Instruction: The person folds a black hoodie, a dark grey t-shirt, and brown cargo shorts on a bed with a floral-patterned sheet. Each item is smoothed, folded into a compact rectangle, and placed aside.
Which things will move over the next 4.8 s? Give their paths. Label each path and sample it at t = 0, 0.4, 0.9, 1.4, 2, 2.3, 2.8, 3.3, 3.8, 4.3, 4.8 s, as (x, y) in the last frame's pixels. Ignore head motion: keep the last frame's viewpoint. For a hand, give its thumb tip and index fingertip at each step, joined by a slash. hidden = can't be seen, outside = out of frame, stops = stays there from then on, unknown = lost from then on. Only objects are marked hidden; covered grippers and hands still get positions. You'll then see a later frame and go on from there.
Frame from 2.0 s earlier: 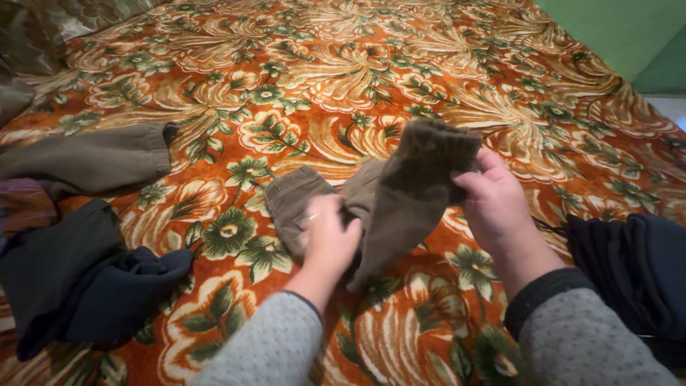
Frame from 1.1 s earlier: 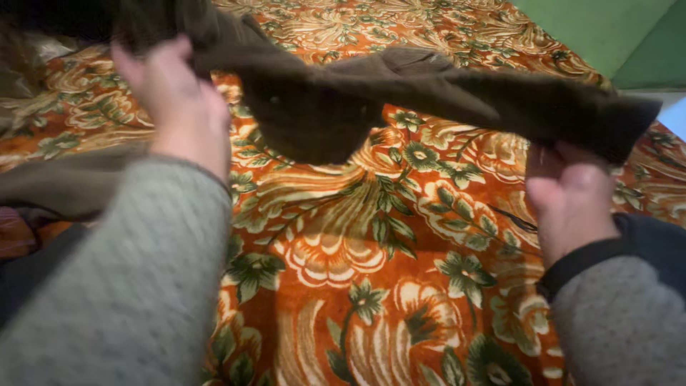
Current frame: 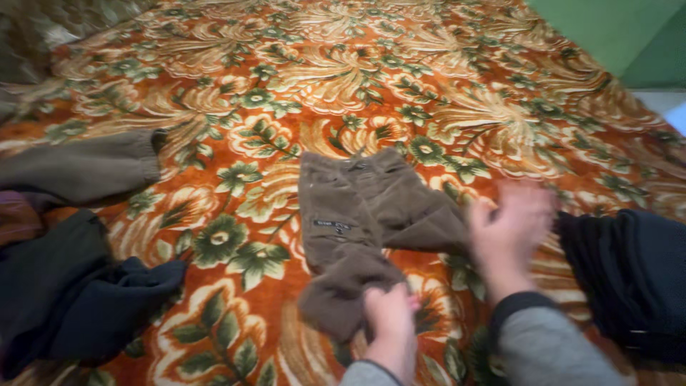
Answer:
brown cargo pants: (364, 220) (387, 205) (390, 232) (405, 223) (368, 193) (335, 214) (337, 215) (339, 208) (366, 222) (356, 232) (339, 228)
left hand: (400, 283)/(393, 286) (382, 228)/(384, 221) (350, 269)/(345, 266) (394, 282)/(396, 276) (290, 190)/(280, 182) (248, 246)/(234, 241) (243, 222)/(240, 225) (240, 239)/(238, 238) (333, 242)/(341, 220) (316, 231)/(303, 212) (265, 199)/(241, 199)
right hand: (482, 202)/(504, 192) (430, 252)/(423, 258) (426, 251)/(426, 245) (402, 291)/(418, 237) (433, 252)/(441, 207) (436, 261)/(457, 198) (431, 256)/(425, 225) (496, 196)/(487, 186) (412, 238)/(401, 217) (446, 250)/(461, 222) (417, 216)/(418, 191)

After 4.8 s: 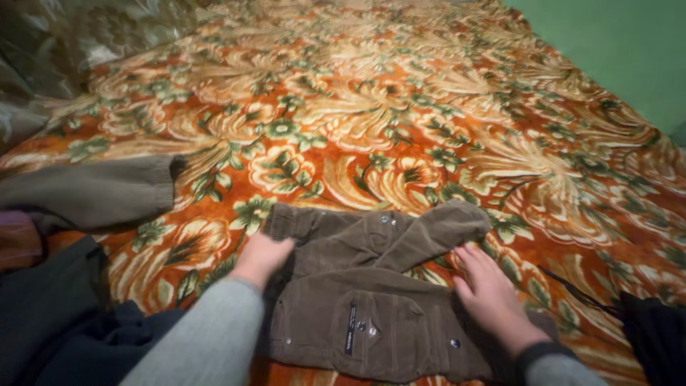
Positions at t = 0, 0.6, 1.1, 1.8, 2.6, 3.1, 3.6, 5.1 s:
brown cargo pants: (370, 284) (380, 277) (388, 276) (387, 285) (402, 334) (400, 331) (390, 318) (414, 326)
left hand: (289, 241)/(262, 238) (284, 231)/(270, 232) (305, 201)/(304, 194) (320, 209)/(323, 203) (329, 362)/(331, 359) (333, 351)/(335, 344) (389, 367)/(397, 330) (415, 353)/(414, 296)
right hand: (460, 279)/(461, 249) (474, 269)/(478, 261) (449, 230)/(448, 203) (506, 248)/(510, 234) (579, 347)/(573, 315) (574, 371)/(556, 355) (392, 256)/(397, 270) (549, 335)/(556, 340)

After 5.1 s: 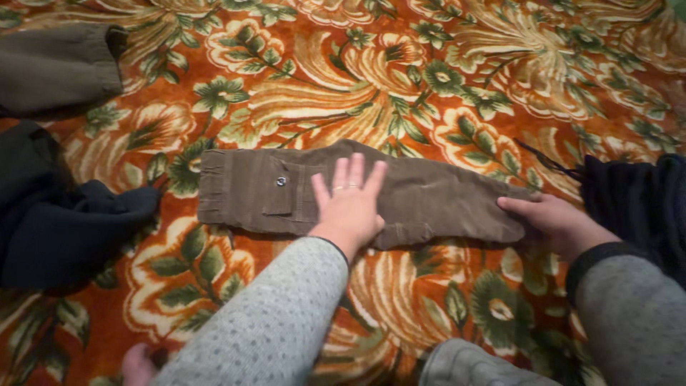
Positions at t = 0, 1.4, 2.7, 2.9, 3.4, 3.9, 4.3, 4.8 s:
brown cargo pants: (381, 198) (319, 198) (313, 192) (317, 195) (330, 200) (273, 185) (247, 182) (241, 178)
left hand: (379, 216)/(381, 165) (380, 217)/(372, 191) (378, 224)/(327, 163) (376, 227)/(327, 160) (372, 218)/(328, 167) (316, 204)/(317, 181) (229, 226)/(246, 227) (219, 148)/(192, 171)
right hand: (503, 202)/(508, 208) (420, 179)/(421, 172) (340, 167)/(342, 152) (344, 183)/(345, 179) (412, 187)/(405, 197) (286, 134)/(292, 148) (213, 146)/(235, 154) (245, 142)/(251, 107)

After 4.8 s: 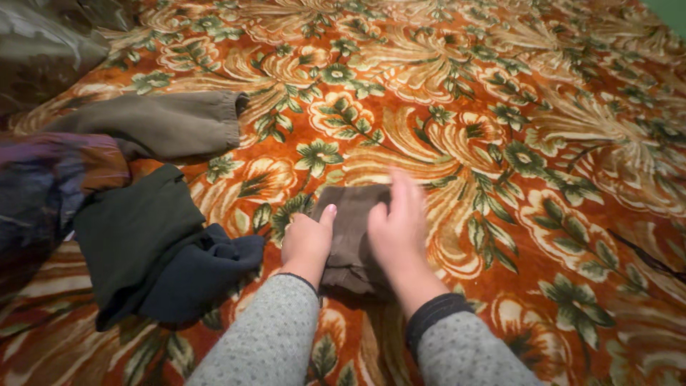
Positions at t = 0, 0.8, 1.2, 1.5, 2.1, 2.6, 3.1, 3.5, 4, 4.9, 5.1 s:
brown cargo pants: (352, 238) (361, 246) (375, 246) (563, 234) outside outside outside outside outside stops
dark grey garment: (155, 249) (155, 249) (155, 249) (155, 249) (155, 249) (155, 249) (155, 249) (155, 249) (155, 249) (323, 175) (438, 156)
left hand: (333, 208)/(301, 224) (328, 207)/(305, 232) (348, 223)/(338, 236) (546, 202)/(523, 205) outside outside outside outside outside/(665, 236) (356, 145)/(355, 134) (463, 94)/(464, 81)
right hand: (368, 207)/(376, 178) (332, 251)/(333, 213) (423, 253)/(432, 242) outside/(656, 244) outside outside outside outside outside (442, 210)/(425, 205) (494, 177)/(466, 168)

